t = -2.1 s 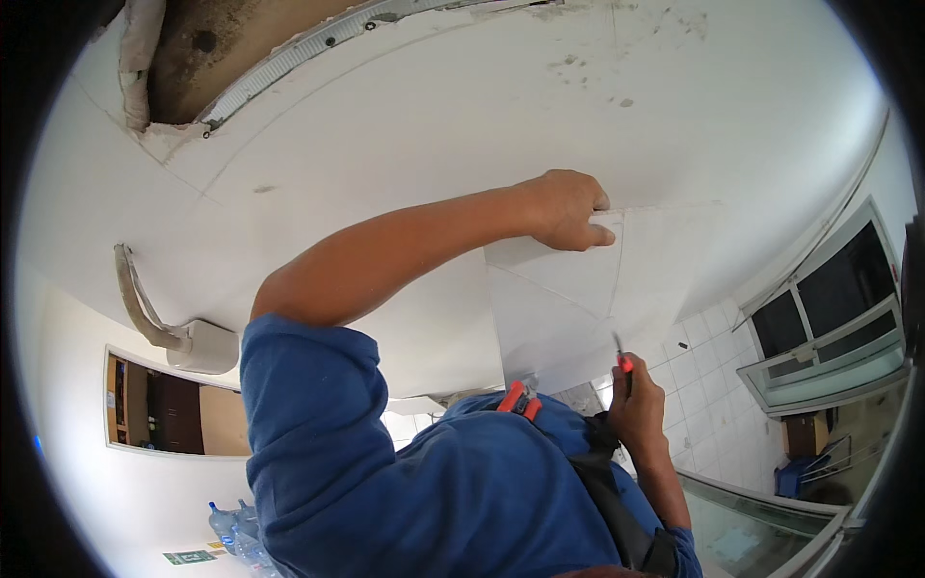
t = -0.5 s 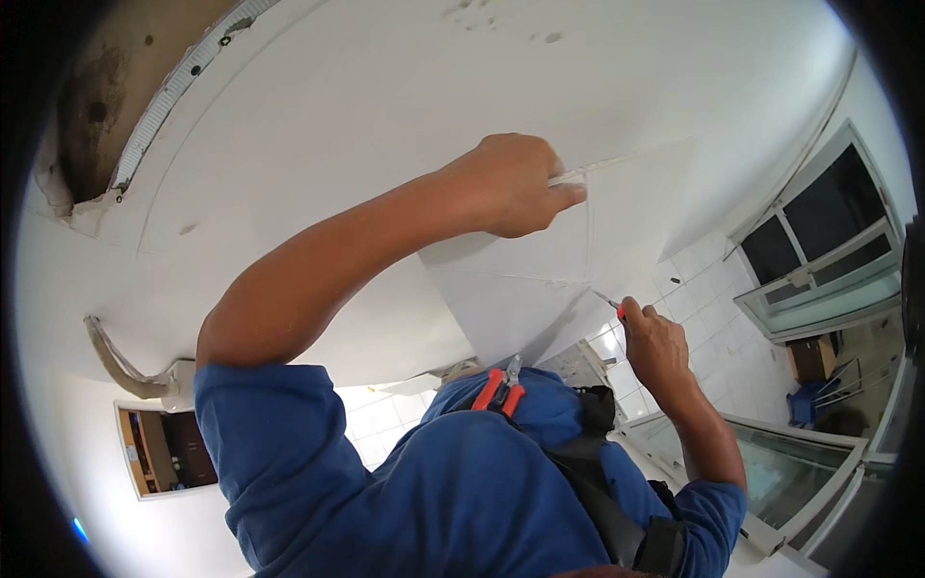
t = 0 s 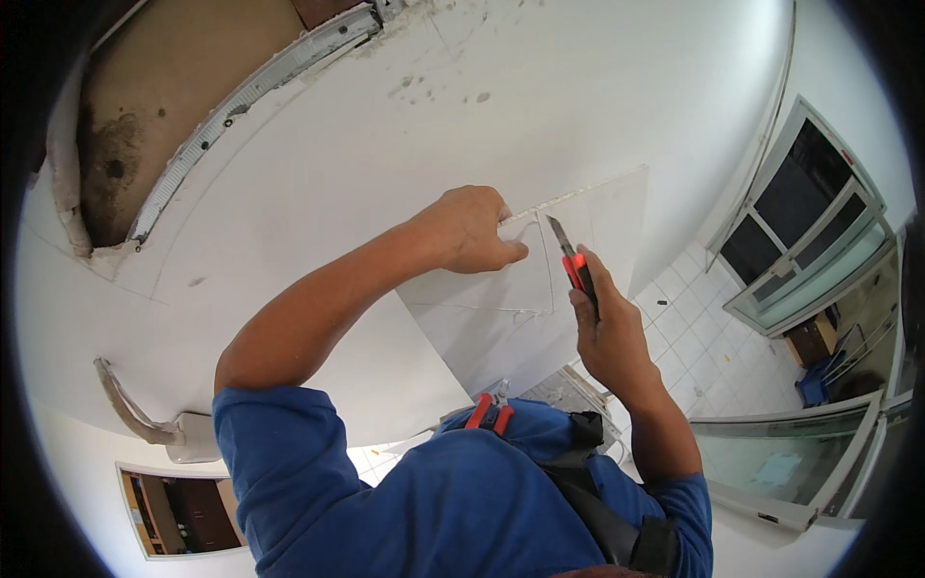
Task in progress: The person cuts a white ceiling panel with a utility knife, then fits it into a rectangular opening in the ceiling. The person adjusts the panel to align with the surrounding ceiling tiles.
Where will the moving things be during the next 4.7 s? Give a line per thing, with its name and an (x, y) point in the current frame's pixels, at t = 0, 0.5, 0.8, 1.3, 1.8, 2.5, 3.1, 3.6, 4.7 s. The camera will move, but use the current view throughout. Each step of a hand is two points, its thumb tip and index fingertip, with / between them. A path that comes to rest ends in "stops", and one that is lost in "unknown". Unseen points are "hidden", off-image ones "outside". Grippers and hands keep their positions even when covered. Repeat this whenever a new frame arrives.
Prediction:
white drywall panel: (542, 289) (537, 295) (536, 294) (527, 290) (532, 292) (532, 291) (527, 289) (519, 293) (530, 291)
red and black utility knife: (577, 267) (571, 264) (570, 263) (562, 240) (560, 258) (557, 257) (561, 268) (555, 292) (570, 265)
left hand: (514, 256)/(485, 254) (518, 260)/(481, 260) (518, 258)/(485, 257) (517, 257)/(474, 260) (518, 246)/(486, 246) (514, 241)/(490, 238) (517, 244)/(490, 240) (503, 234)/(472, 232) (514, 242)/(482, 245)
right hand: (578, 298)/(586, 255) (571, 288)/(576, 253) (568, 288)/(574, 254) (575, 264)/(582, 250) (559, 286)/(568, 258) (557, 285)/(567, 259) (560, 293)/(566, 261) (556, 309)/(563, 285) (568, 296)/(573, 259)

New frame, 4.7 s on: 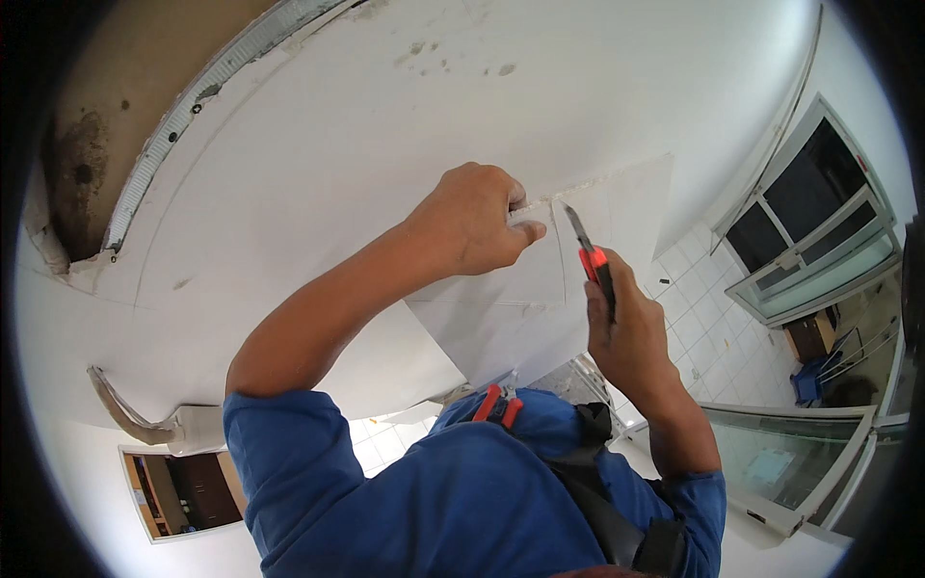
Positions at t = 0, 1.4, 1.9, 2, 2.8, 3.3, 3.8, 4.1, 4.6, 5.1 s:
white drywall panel: (549, 289) (579, 277) (595, 303) (600, 304) (600, 332) (646, 321) (556, 339) (568, 339) (668, 328) (698, 286)
red and black utility knife: (594, 262) (580, 320) (590, 331) (589, 332) (661, 325) (565, 345) (589, 330) (610, 334) (645, 407) (658, 438)
triangular drywall offcut: hidden (513, 278) (529, 301) (533, 305) (521, 290) (520, 293) (541, 277) (556, 281) (731, 365) (694, 367)
left hand: (535, 233)/(498, 234) (549, 225)/(514, 233) (560, 244)/(524, 241) (562, 245)/(526, 242) (534, 244)/(542, 234) (528, 255)/(542, 254) (500, 295)/(539, 299) (520, 365)/(518, 374) (567, 312)/(579, 325) (628, 308)/(631, 293)
right hand: (589, 295)/(598, 255) (577, 342)/(583, 318) (589, 353)/(597, 330) (587, 351)/(595, 330) (641, 344)/(647, 316) (562, 360)/(563, 326) (569, 339)/(585, 304) (585, 341)/(601, 308) (707, 388)/(717, 377) (665, 421)/(662, 420)

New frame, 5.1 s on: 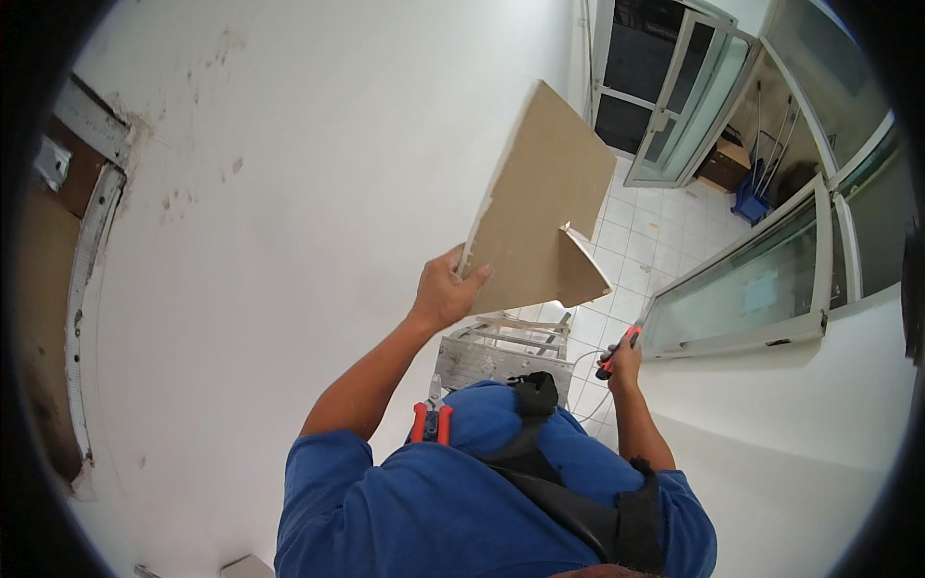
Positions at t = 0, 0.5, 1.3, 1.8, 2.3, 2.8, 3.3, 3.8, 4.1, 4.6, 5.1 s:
white drywall panel: (538, 202) (535, 154) (466, 79) (410, 64) (368, 19) outside outside (183, 41) (156, 72) (77, 159) hidden
red and black utility knife: (624, 347) (583, 225) (574, 237) (595, 253) (557, 185) (706, 94) (752, 31) outside outside (382, 35) (183, 11)
triangular drywall offcut: (581, 272) (608, 228) (578, 164) (503, 385) (503, 385) (503, 385) (503, 385) (503, 385) (503, 385) hidden hidden
left hand: (485, 268)/(483, 252) (484, 256)/(481, 234) (427, 199)/(420, 178) (372, 246)/(363, 228) (333, 210)/(322, 175) unknown
right hand: (619, 329)/(617, 329) (575, 238)/(583, 222) (574, 245)/(580, 239) (590, 263)/(597, 264) (539, 175)/(564, 150) (669, 69)/(697, 70) (695, 30)/(710, 5) outside outside (336, 68)/(361, 76) (142, 53)/(168, 61)

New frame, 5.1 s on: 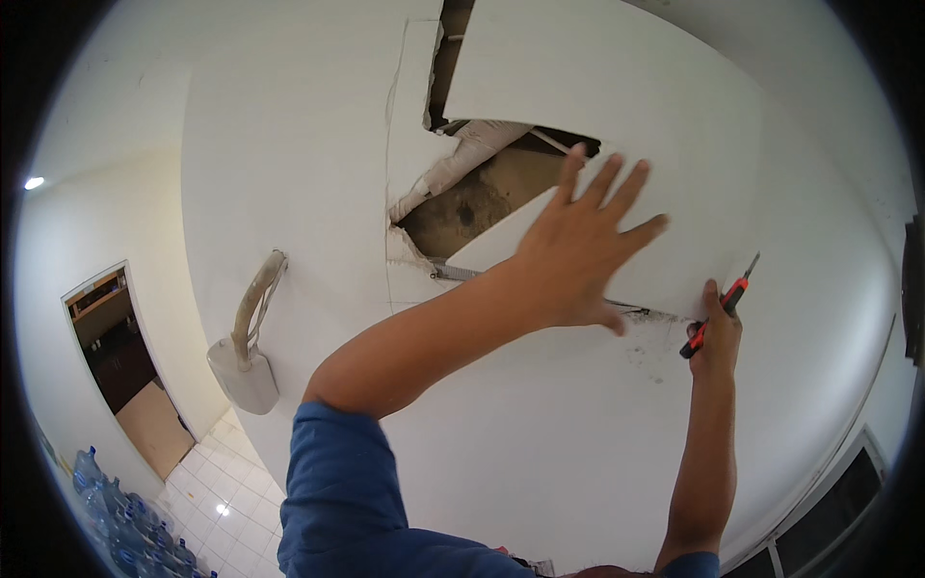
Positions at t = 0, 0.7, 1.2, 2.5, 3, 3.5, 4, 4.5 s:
white drywall panel: (622, 144) (594, 135) (585, 122) (583, 134) (583, 129) (576, 126) (579, 133) (578, 135)
red and black utility knife: (734, 292) (713, 236) (674, 243) (668, 256) (660, 256) (676, 252) stops
left hand: (624, 304)/(660, 216) (565, 264)/(579, 197) (559, 253)/(578, 193) (572, 195)/(564, 123) (567, 89)/(550, 37) (549, 85)/(547, 35) (518, 66)/(528, 44) (511, 103)/(519, 39)
right hand: (711, 281)/(704, 296) (693, 235)/(702, 251) (660, 260)/(688, 216) (670, 273)/(689, 214) (668, 271)/(684, 215) (666, 270)/(689, 216) stops

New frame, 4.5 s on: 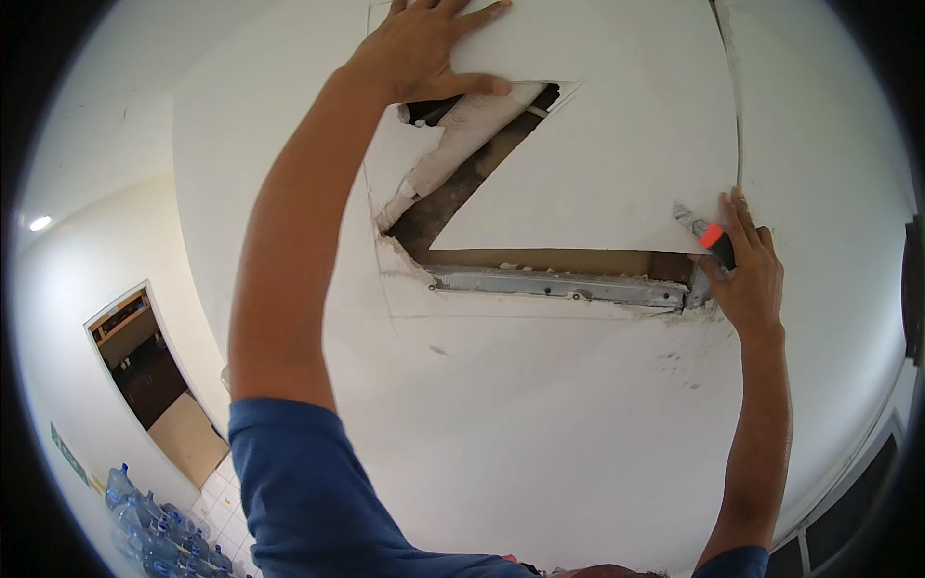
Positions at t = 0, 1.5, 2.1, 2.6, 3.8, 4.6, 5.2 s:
left hand: (501, 79)/(500, 6) (485, 95)/(457, 21) (492, 94)/(463, 12) unknown
right hand: (702, 257)/(725, 193) (697, 259)/(725, 207) (707, 257)/(729, 213) (699, 259)/(728, 210) (698, 254)/(723, 207) (692, 261)/(718, 212) (699, 261)/(726, 217)

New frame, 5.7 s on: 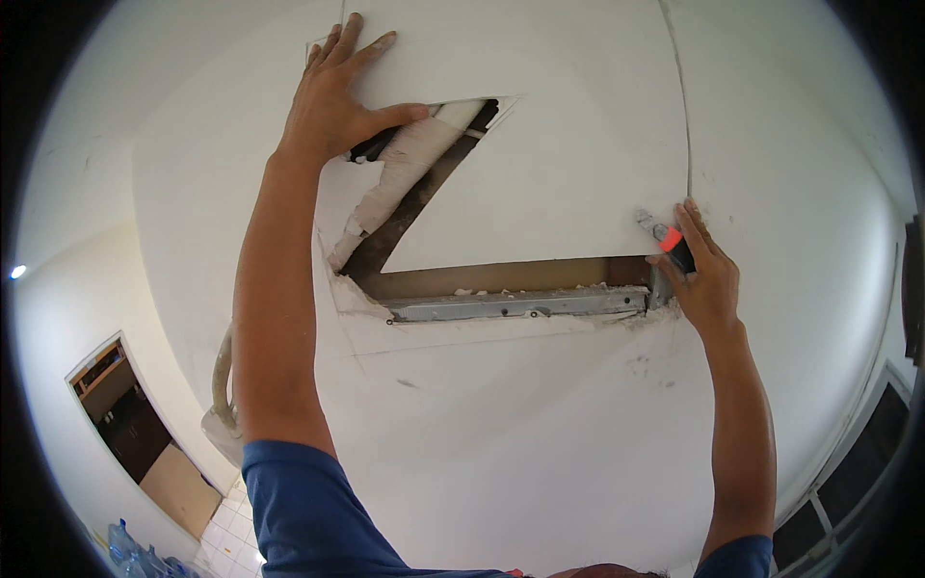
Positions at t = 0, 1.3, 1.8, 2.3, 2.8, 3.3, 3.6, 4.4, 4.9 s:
left hand: (420, 115)/(389, 36) (480, 68)/(472, 22) (447, 64)/(438, 11) (420, 41)/outside (423, 38)/outside (421, 42)/(372, 4) (417, 40)/(369, 1) (432, 111)/(378, 34) (402, 125)/(368, 43)

